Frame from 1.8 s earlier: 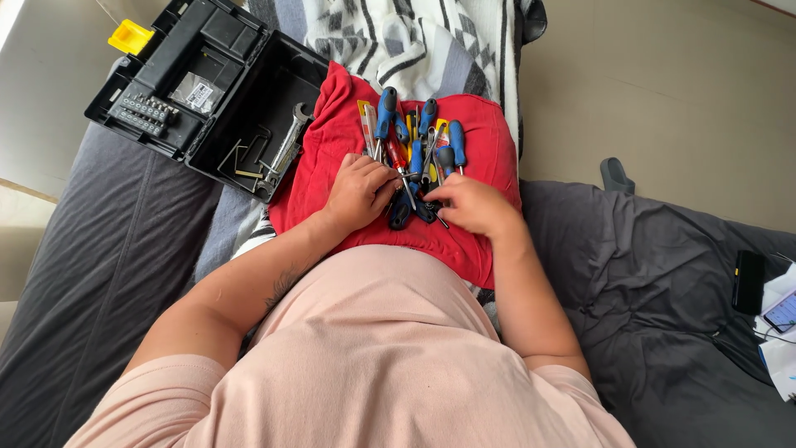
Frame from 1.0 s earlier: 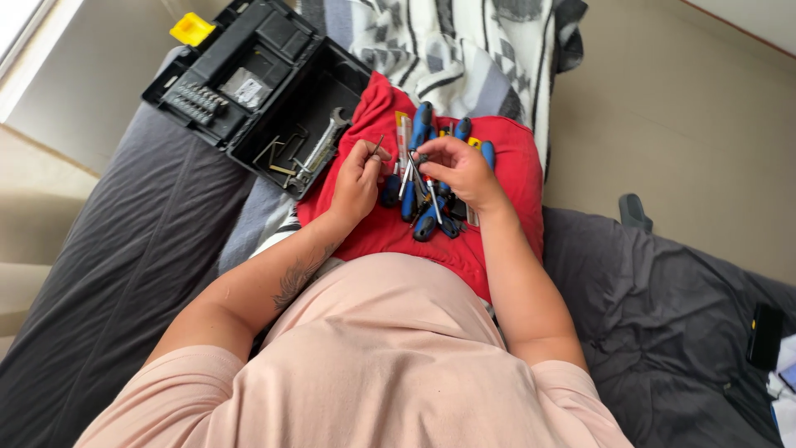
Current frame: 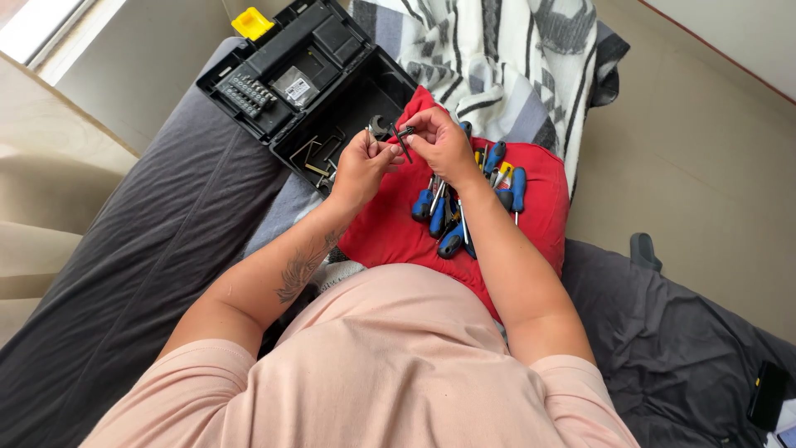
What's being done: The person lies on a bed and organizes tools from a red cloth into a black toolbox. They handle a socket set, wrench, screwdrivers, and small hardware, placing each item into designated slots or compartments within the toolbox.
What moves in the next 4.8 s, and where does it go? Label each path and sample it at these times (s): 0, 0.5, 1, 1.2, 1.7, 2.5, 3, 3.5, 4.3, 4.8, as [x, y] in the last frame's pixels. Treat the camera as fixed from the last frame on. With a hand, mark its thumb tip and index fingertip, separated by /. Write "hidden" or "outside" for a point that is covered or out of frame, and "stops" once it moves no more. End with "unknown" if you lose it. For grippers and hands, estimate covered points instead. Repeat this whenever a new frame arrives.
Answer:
black hex key: [404, 138] [355, 121] [336, 139] hidden hidden hidden hidden hidden hidden hidden
silver hex key: [371, 133] [329, 116] [312, 104] [320, 107] [363, 132] [368, 140] [369, 145] [368, 146] [382, 155] [383, 155]
left hand: [394, 148]/[375, 153] [348, 141]/[329, 140] [305, 116]/[304, 122] [306, 119]/[310, 121] [356, 142]/[357, 146] [322, 141]/[323, 144] [316, 125]/[326, 98] [320, 133]/[319, 130] [327, 125]/[331, 128] [327, 137]/[329, 140]
right hand: [410, 140]/[408, 121] [361, 134]/[366, 118] [339, 148]/[339, 137] [348, 143]/[338, 128] [371, 135]/[367, 127] [382, 142]/[377, 135] [382, 147]/[378, 140] [380, 147]/[376, 141] [394, 153]/[390, 150] [395, 155]/[391, 151]

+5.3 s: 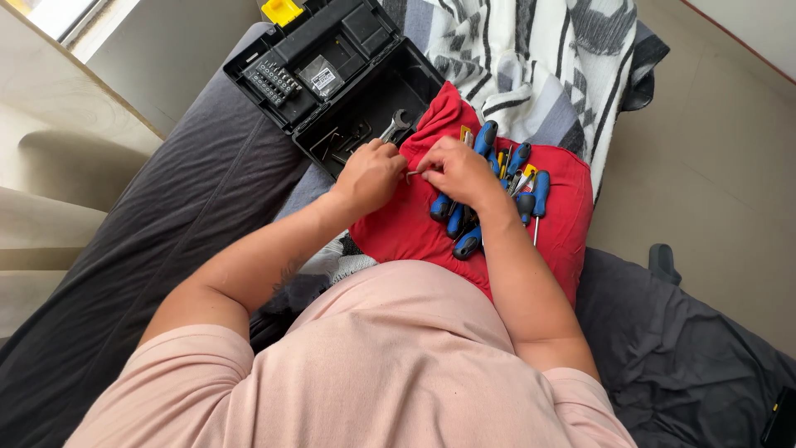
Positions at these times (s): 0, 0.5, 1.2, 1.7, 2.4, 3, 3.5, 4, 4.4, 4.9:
silver hex key: [413, 173] [429, 166] [389, 142] hidden hidden hidden hidden hidden hidden hidden
left hand: [403, 173]/[398, 169] [422, 175]/[416, 179] [370, 135]/[374, 120] [341, 142]/[341, 134] [461, 184]/[458, 178] [479, 197]/[481, 192] [481, 197]/[481, 193] [486, 208]/[486, 199] [478, 176]/[477, 184] [473, 190]/[469, 202]
right hand: [427, 177]/[419, 173] [432, 167]/[431, 164] [402, 145]/[395, 139] [368, 140]/[356, 125] [506, 161]/[508, 162] [522, 191]/[528, 195] [534, 197]/[535, 184] [525, 218]/[516, 213] [504, 218]/[509, 213] [511, 220]/[497, 210]

